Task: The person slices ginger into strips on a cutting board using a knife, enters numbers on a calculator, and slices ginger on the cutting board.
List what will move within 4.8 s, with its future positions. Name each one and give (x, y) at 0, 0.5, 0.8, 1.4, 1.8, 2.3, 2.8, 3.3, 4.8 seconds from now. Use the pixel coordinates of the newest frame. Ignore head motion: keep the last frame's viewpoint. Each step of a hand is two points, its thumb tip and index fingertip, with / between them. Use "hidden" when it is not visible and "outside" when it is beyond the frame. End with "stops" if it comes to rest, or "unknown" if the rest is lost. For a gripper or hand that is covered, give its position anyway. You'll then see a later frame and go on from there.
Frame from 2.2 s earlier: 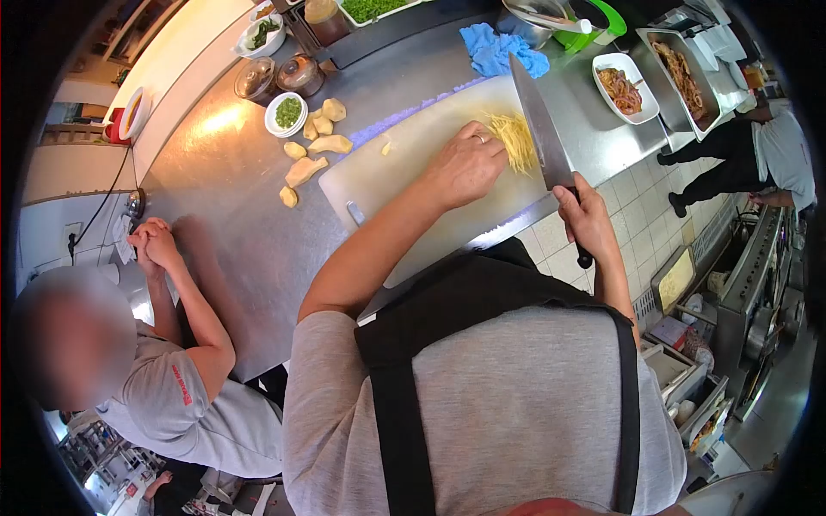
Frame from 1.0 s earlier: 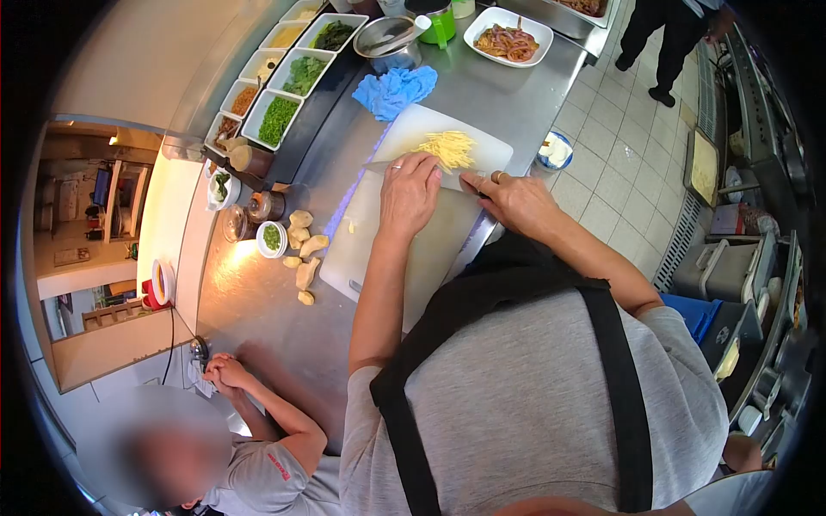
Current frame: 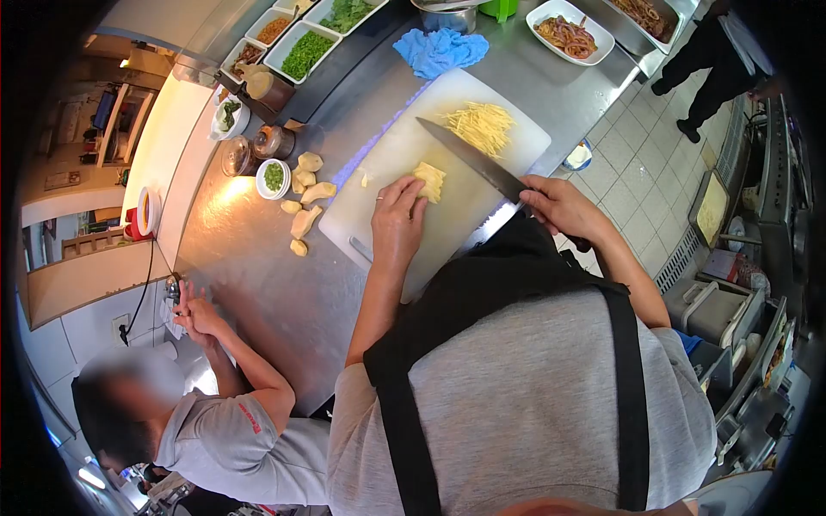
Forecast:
chef's knife with black handle: (490, 169) (483, 169) (475, 167) (472, 167) (471, 170) (465, 170) (466, 182) (478, 156) (464, 161)
stack of ginger slices: (429, 182) (433, 169) (438, 166) (433, 164) (435, 165) (425, 179) (429, 175) (429, 171) (441, 179)
left hand: (423, 201)/(421, 184) (432, 191)/(424, 171) (448, 174)/(426, 152) (445, 169)/(426, 155) (441, 173)/(427, 160) (431, 194)/(427, 187) (426, 195)/(423, 189) (433, 192)/(420, 179) (436, 179)/(435, 168)
right hand: (522, 196)/(513, 191) (528, 213)/(512, 182) (523, 218)/(507, 185) (527, 217)/(512, 184) (521, 222)/(506, 188) (520, 212)/(500, 184) (522, 221)/(498, 198) (526, 219)/(516, 178) (514, 202)/(510, 182)

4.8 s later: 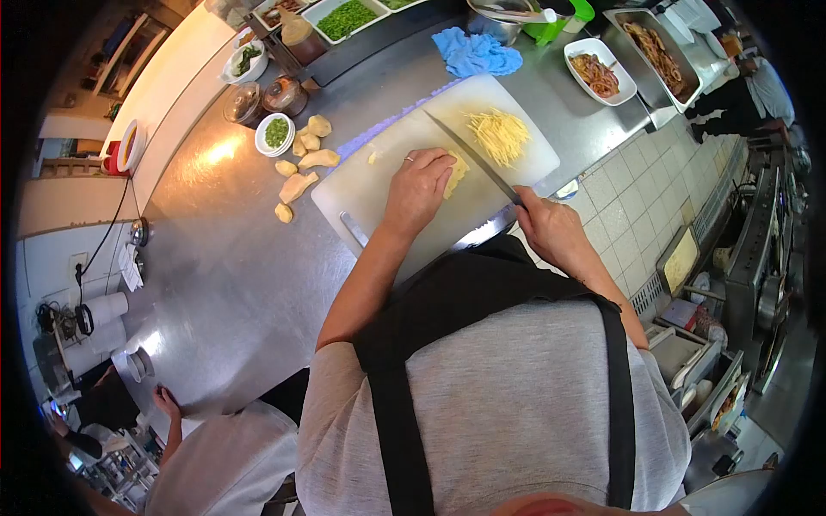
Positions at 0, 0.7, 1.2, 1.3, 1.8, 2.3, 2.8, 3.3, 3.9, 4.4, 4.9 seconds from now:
chef's knife with black handle: (480, 161) (468, 162) (464, 158) (469, 165) (467, 164) (464, 165) (459, 159) (461, 166) stops
right hand: (520, 211)/(519, 191) (499, 195)/(504, 192) (507, 201)/(510, 195) (504, 206)/(511, 201) (500, 199)/(504, 194) (502, 205)/(505, 200) (502, 201)/(505, 195) (489, 201)/(498, 193) (493, 206)/(502, 198) (495, 203)/(505, 196) (487, 202)/(498, 195)

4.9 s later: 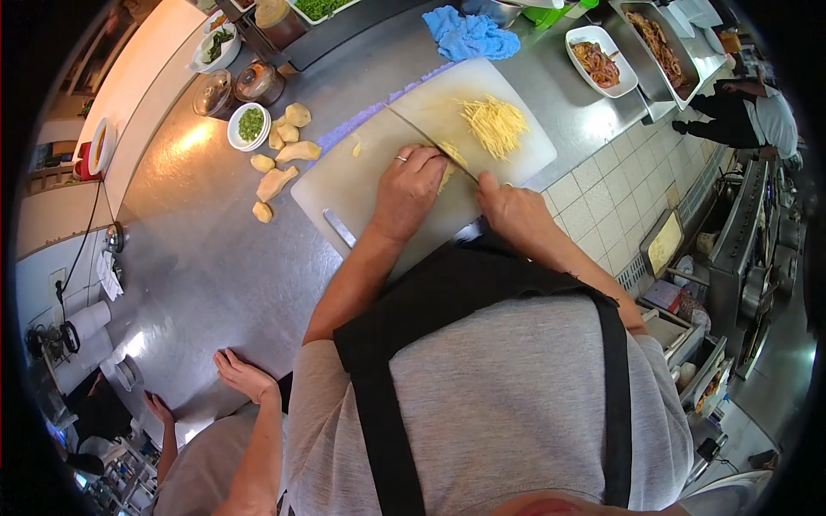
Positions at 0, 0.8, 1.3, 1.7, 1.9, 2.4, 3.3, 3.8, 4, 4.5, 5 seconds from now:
chef's knife with black handle: (453, 159) (452, 159) (451, 160) (453, 164) (446, 159) (450, 164) (446, 162) (440, 157) (446, 165) (438, 159) (476, 152)
right hand: (482, 198)/(494, 190) (488, 202)/(499, 194) (482, 196)/(492, 192) (499, 210)/(504, 203) (480, 198)/(490, 189) (487, 207)/(497, 198) (487, 204)/(496, 197) (480, 198)/(488, 193) (486, 207)/(495, 201) (475, 201)/(485, 191) (498, 182)/(505, 174)

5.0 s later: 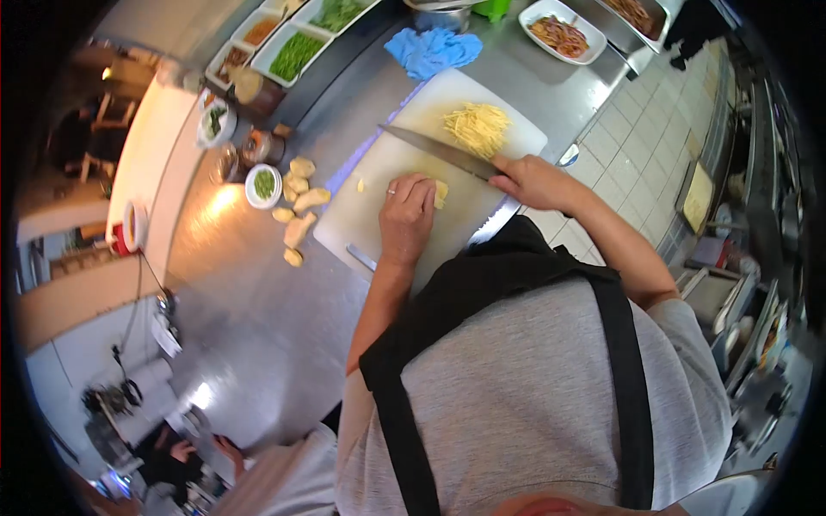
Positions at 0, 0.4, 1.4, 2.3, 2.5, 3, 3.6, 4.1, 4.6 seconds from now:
chef's knife with black handle: (465, 160) (493, 131) (451, 179) (451, 177) (451, 178) (451, 178) (450, 178) (436, 177) (427, 175)
left hand: (431, 188)/(431, 185) (421, 196)/(420, 188) (420, 200)/(425, 183) (420, 206)/(419, 186) (426, 207)/(423, 189) (411, 214)/(408, 205) (416, 202)/(409, 190) (427, 205)/(430, 188) (427, 204)/(430, 189)
right hand: (492, 182)/(499, 172) (513, 166)/(513, 152) (489, 211)/(494, 197) (488, 211)/(494, 196) (488, 211)/(494, 196) (488, 211)/(494, 197) (487, 210)/(493, 196) (481, 207)/(488, 195) (478, 203)/(485, 193)

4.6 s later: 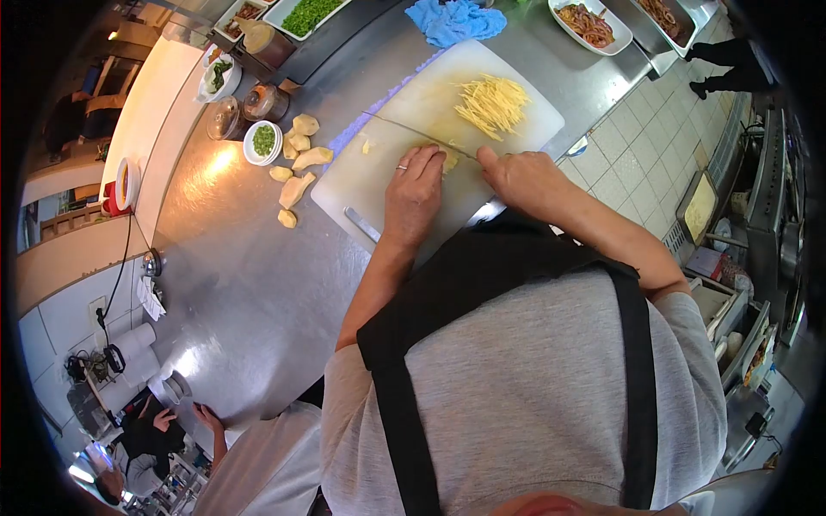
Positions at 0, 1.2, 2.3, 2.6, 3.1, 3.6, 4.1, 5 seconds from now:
chef's knife with black handle: (439, 142) (443, 148) (436, 146) (437, 146) (443, 152) (436, 147) (460, 141) (439, 151)

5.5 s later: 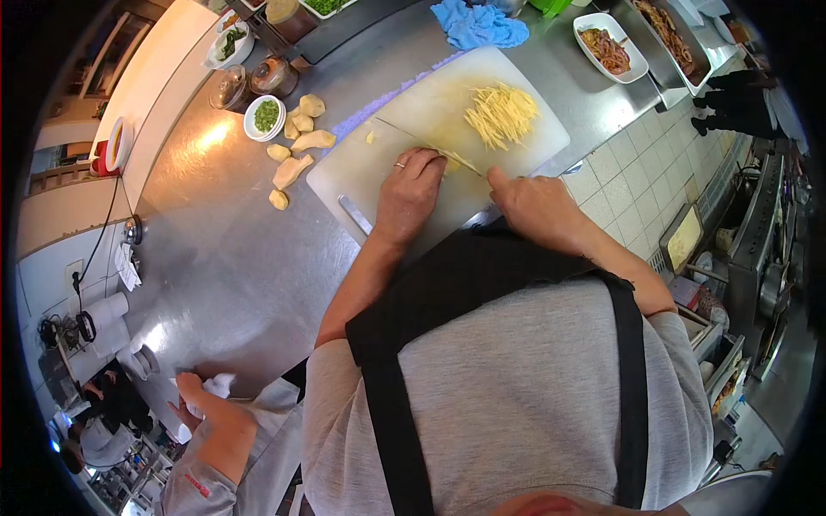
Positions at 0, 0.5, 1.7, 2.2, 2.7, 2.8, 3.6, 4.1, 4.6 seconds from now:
left hand: (438, 173)/(443, 160) (438, 171)/(444, 160) (432, 175)/(441, 161) (431, 177)/(438, 162) (429, 175)/(437, 160) (424, 172)/(429, 158) (429, 186)/(436, 168) stops
right hand: (501, 194)/(504, 186) (495, 191)/(498, 183) (493, 188)/(493, 182) (492, 197)/(498, 187) (479, 189)/(487, 181) (482, 188)/(489, 182) (497, 197)/(497, 190) (478, 191)/(485, 179) (479, 196)/(487, 185)

